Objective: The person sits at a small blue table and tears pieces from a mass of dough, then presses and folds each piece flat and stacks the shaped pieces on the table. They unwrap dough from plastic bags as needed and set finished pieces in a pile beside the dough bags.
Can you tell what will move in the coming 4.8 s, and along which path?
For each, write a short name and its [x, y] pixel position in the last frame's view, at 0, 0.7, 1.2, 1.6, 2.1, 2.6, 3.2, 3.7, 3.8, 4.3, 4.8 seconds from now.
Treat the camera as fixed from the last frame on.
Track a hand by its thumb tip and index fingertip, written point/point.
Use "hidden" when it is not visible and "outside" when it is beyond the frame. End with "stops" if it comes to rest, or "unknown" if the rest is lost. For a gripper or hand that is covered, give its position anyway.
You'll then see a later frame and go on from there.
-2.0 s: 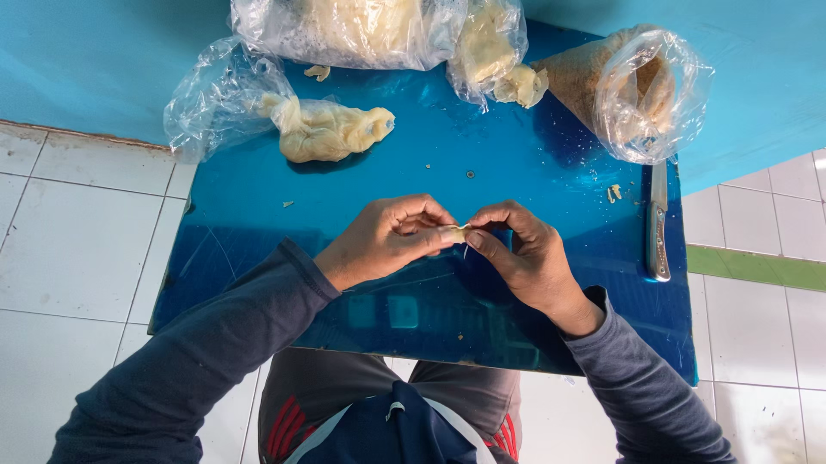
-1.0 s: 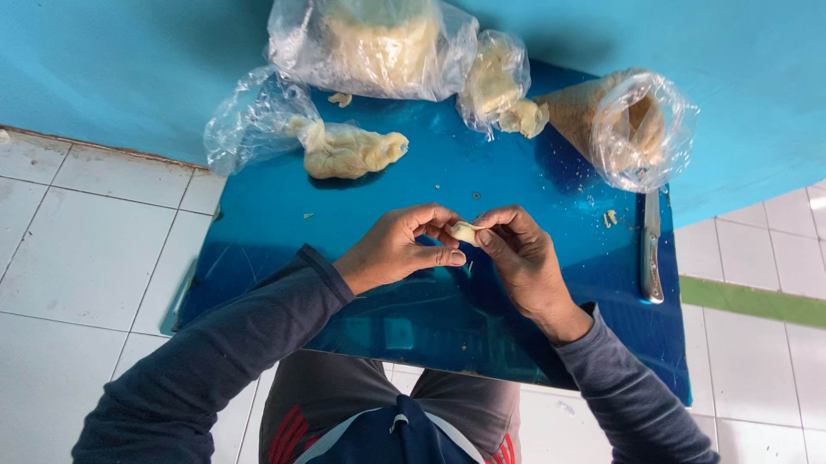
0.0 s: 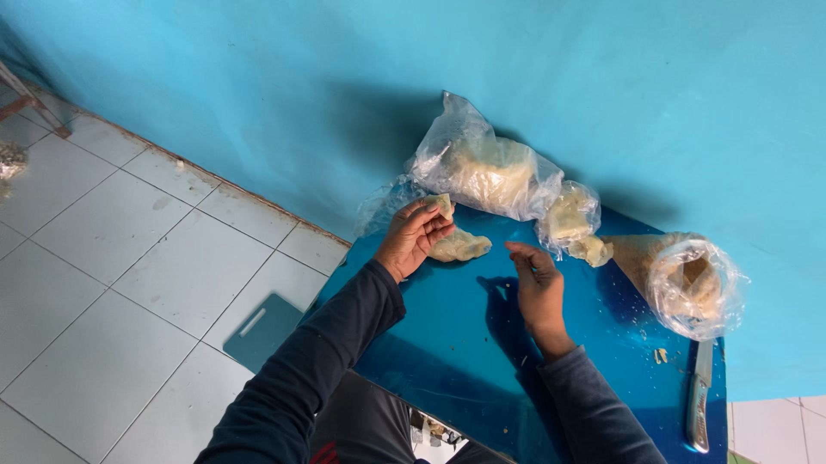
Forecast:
small folded dough wrapper: [441, 206] [465, 237] [465, 238] [466, 242] [469, 242] [471, 244] [475, 243] [470, 244] [470, 244] [477, 251] [478, 252]
left hand: [441, 195]/[451, 189] [465, 232]/[469, 229] [464, 234]/[467, 233] [465, 238]/[469, 234] [468, 239]/[471, 237] [473, 240]/[474, 238] [475, 244]/[474, 237] [468, 240]/[473, 234] [467, 242]/[475, 235] [474, 256]/[480, 244] [478, 265]/[483, 255]
right hand: [516, 257]/[509, 246] [497, 278]/[477, 255] [478, 260]/[486, 243] [488, 260]/[493, 257] [497, 267]/[499, 261] [497, 261]/[502, 264] [542, 241]/[517, 241] [510, 265]/[481, 230] [518, 252]/[491, 221] [504, 255]/[494, 245] [496, 258]/[494, 257]

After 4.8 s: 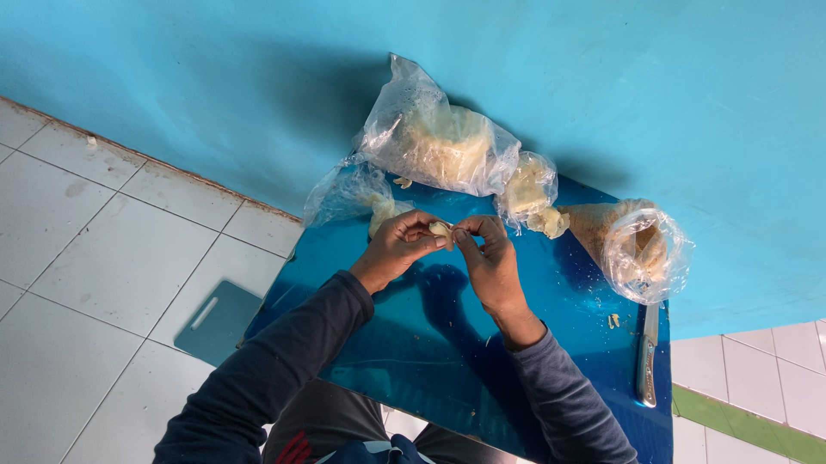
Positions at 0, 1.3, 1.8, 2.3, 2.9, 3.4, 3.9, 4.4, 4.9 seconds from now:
small folded dough wrapper: [440, 229] [444, 232] [435, 234] [434, 299] [433, 453] hidden hidden hidden hidden
left hand: [441, 242]/[445, 231] [435, 217]/[437, 227] [406, 209]/[423, 236] [438, 327]/[429, 283] [406, 454]/[406, 412] [342, 397]/[348, 383] [351, 371]/[347, 361] [359, 262]/[344, 243] [363, 271]/[345, 251]
right hand: [458, 235]/[456, 233] [452, 244]/[455, 232] [437, 248]/[445, 227] [464, 291]/[450, 259] [441, 450]/[450, 417] [443, 385]/[446, 378] [545, 451]/[543, 437] [592, 268]/[595, 268] [577, 272]/[581, 272]

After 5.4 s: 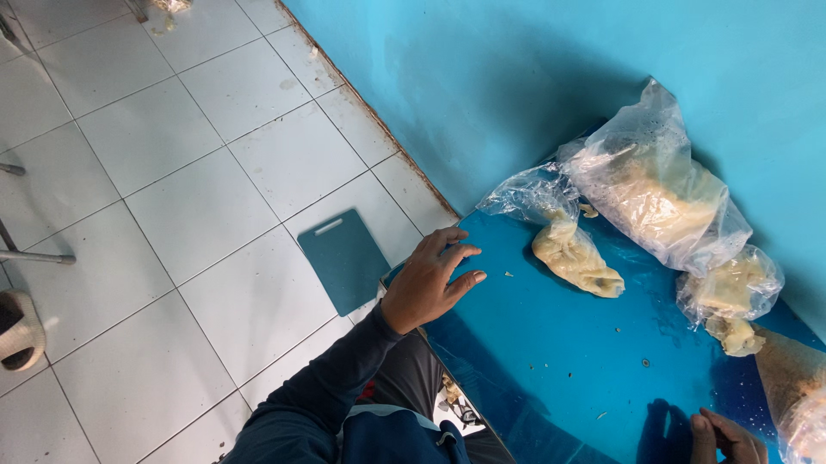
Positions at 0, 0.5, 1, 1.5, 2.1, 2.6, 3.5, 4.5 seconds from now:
small clear plastic bag of dough wrappers: [731, 286] [731, 286] [731, 286] [731, 286] [731, 286] [731, 286] [721, 288] [593, 333]
left hand: [481, 278]/[474, 252] [482, 280]/[475, 253] [482, 279]/[475, 254] [484, 278]/[476, 254] [475, 275]/[473, 251] [621, 275]/[645, 252] [745, 252]/[754, 237] [580, 332]/[597, 284]
right hand: [698, 405]/[704, 416] [710, 401]/[707, 407] [699, 381]/[696, 387] [691, 382]/[693, 378] [701, 420]/[700, 418] [673, 412]/[678, 405] [645, 378]/[651, 372] [717, 404]/[765, 393]

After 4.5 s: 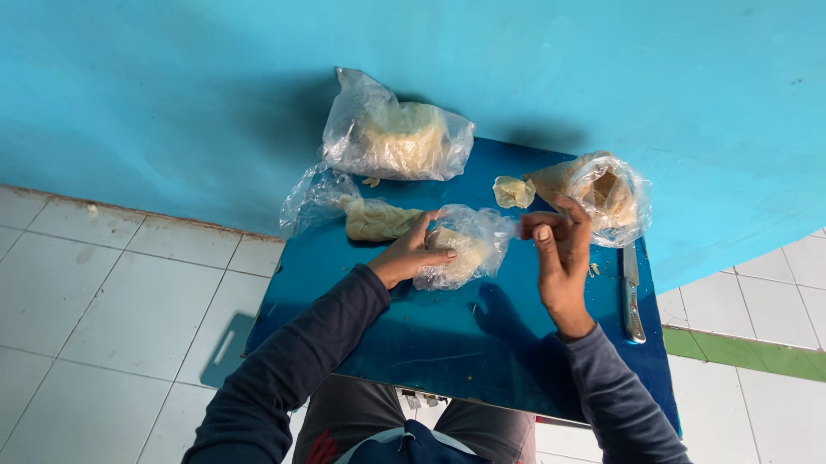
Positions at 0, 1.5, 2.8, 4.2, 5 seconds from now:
small clear plastic bag of dough wrappers: [462, 247] [458, 245] [492, 270] [511, 270] [495, 271]
stack of square dough wrappers: hidden hidden hidden [501, 234] [477, 249]
left hand: [453, 254]/[444, 213] [513, 265]/[504, 272] [449, 285]/[426, 227] [444, 254]/[444, 247] [461, 277]/[452, 249]
right hand: [540, 229]/[557, 200] [520, 261]/[517, 246] [482, 283]/[468, 238] [513, 247]/[527, 224] [493, 263]/[499, 239]

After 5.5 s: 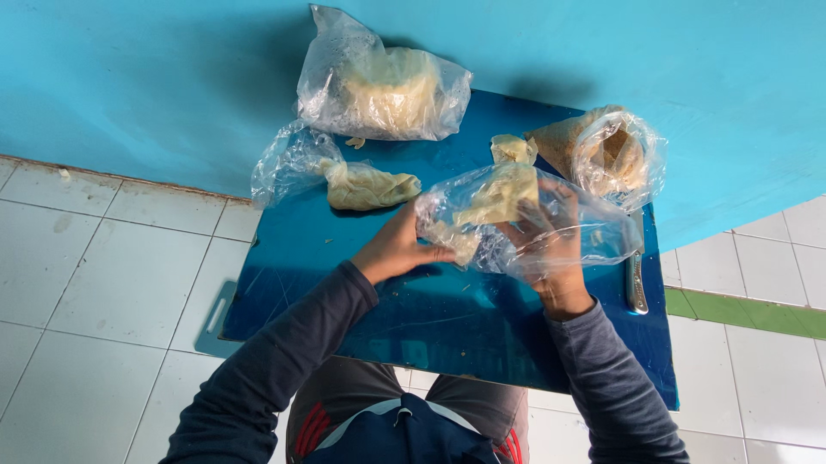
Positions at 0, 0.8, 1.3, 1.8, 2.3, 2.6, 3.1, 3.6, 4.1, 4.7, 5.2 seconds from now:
small clear plastic bag of dough wrappers: [503, 224] [505, 235] [488, 228] [466, 217] [475, 231] [435, 165] [454, 195] [447, 168] [484, 184] [506, 186] [478, 251]
stack of square dough wrappers: [501, 197] [476, 209] [478, 211] [526, 247] [532, 273] [517, 253] [529, 266] stops
left hand: [454, 253]/[447, 193] [450, 249]/[440, 197] [436, 222]/[434, 207] [414, 214]/[407, 188] [428, 255]/[444, 238] [410, 202]/[410, 190] [431, 233]/[443, 220] [412, 213]/[416, 175] [453, 181]/[513, 162] [497, 206]/[494, 206] [414, 236]/[399, 223]
right hand: [531, 211]/[544, 184] [477, 234]/[502, 190] [497, 232]/[509, 195] [551, 253]/[547, 207] [548, 265]/[538, 238] [512, 278]/[517, 238] [456, 297]/[421, 263] [541, 138]/[531, 113] [509, 131]/[511, 111] [525, 191]/[515, 182] [481, 278]/[468, 249]

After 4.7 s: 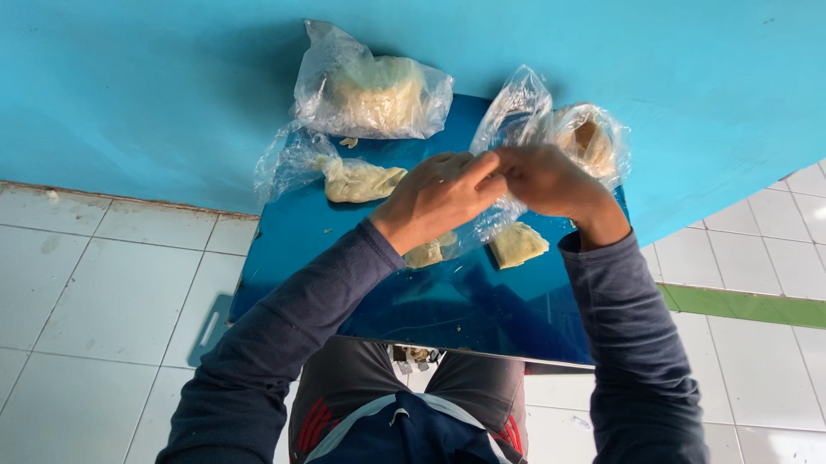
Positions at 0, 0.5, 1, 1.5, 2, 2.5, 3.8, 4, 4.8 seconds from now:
small clear plastic bag of dough wrappers: [490, 174] [469, 238] [482, 215] [495, 195] [441, 165] [494, 95] [517, 82] stops
stack of square dough wrappers: [518, 244] [518, 244] [518, 244] [518, 244] [518, 244] [518, 244] [521, 243] [518, 205] [423, 179]
left hand: [483, 190]/[481, 190] [408, 227]/[393, 214] [383, 233]/[375, 230] [424, 250]/[375, 173] [430, 205]/[434, 213] [369, 162]/[373, 167] [410, 214]/[406, 208] [419, 224]/[415, 216] [414, 222]/[419, 196]
right hand: [508, 180]/[499, 173] [473, 260]/[459, 238] [509, 274]/[512, 164] [481, 286]/[438, 206] [444, 270]/[444, 185] [495, 91]/[511, 85] [506, 266]/[504, 235] [507, 220]/[506, 180] [426, 232]/[424, 204]

